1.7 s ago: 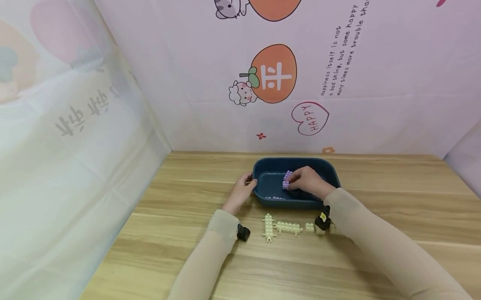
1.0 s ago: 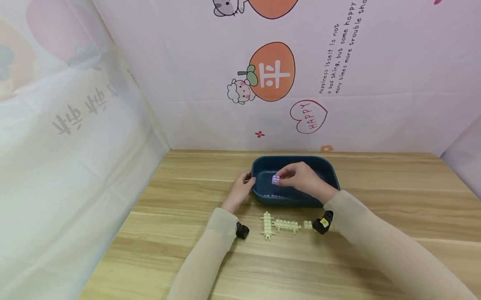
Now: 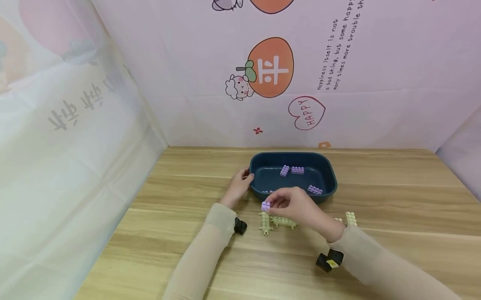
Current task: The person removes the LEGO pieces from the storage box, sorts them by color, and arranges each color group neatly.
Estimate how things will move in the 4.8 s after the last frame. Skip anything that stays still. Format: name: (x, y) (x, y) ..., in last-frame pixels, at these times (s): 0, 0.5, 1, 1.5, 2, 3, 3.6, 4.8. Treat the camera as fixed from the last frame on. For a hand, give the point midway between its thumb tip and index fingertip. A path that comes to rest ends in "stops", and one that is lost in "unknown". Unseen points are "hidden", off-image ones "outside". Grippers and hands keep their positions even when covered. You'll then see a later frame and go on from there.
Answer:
small square purple LEGO brick: (265, 206) (261, 229) (260, 243) (258, 247) stops
right hand: (272, 209) (266, 232) (265, 246) (263, 249) (262, 250) (289, 198) (311, 184) (316, 190)

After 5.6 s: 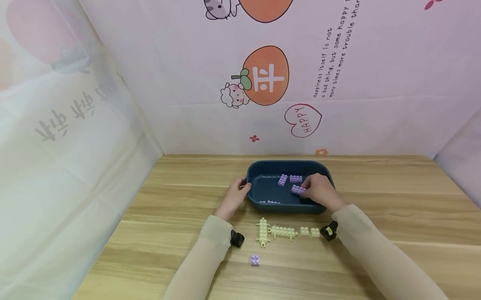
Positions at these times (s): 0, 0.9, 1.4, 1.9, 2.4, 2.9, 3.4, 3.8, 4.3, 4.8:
rectangular purple LEGO brick: (298, 191) (306, 164) (307, 181) (297, 208) (284, 251) (280, 263) stops
right hand: (307, 193) (313, 167) (316, 185) (305, 213) (289, 254) (287, 267) (285, 263) (285, 264) (286, 252) (296, 218)

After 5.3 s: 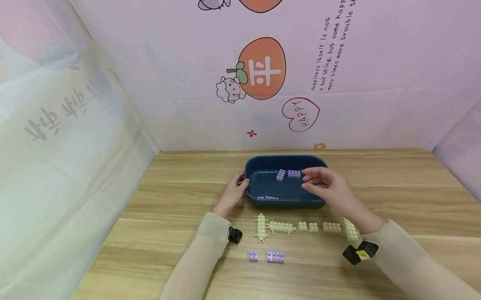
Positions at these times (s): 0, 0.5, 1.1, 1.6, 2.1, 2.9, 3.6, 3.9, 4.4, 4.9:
rectangular purple LEGO brick: (281, 175) (281, 175) (281, 175) (280, 175) (279, 177) (278, 177) (279, 176) (281, 176) (297, 191) (298, 237)
right hand: (308, 179) (304, 169) (291, 172) (288, 174) (285, 175) (283, 178) (284, 176) (286, 175) (301, 190) (302, 237)

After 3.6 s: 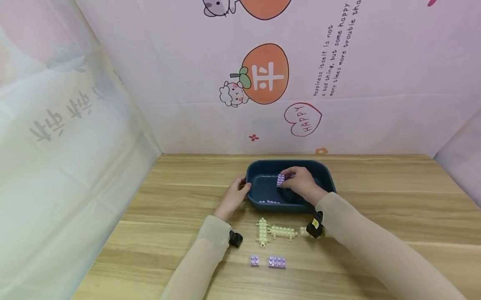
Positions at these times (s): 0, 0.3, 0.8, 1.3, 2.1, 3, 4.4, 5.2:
rectangular purple LEGO brick: (280, 180) (283, 180) (299, 195) (299, 241) (298, 261) (293, 263) stops
right hand: (285, 179) (288, 179) (303, 194) (304, 242) (300, 264) (298, 257) (304, 169) (301, 173)

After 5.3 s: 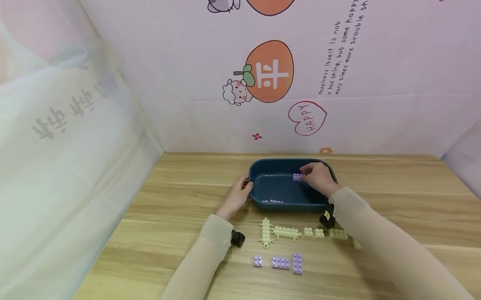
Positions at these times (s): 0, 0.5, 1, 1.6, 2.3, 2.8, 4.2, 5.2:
rectangular purple LEGO brick: (298, 177) (298, 178) (297, 178) (295, 173) (312, 179) (316, 235) (319, 262) (317, 262)
right hand: (305, 174) (305, 177) (304, 178) (303, 174) (321, 181) (325, 236) (324, 264) (330, 260)

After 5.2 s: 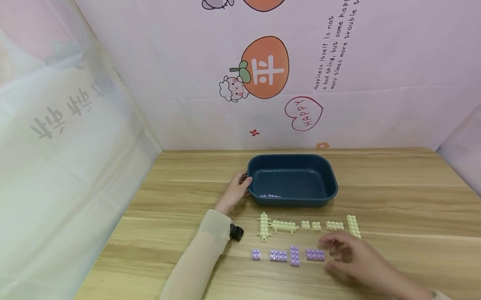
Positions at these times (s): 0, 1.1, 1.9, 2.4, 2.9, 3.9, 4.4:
right hand: (326, 253) (317, 205) (295, 183) (289, 180) (285, 179) (279, 182) (278, 186)

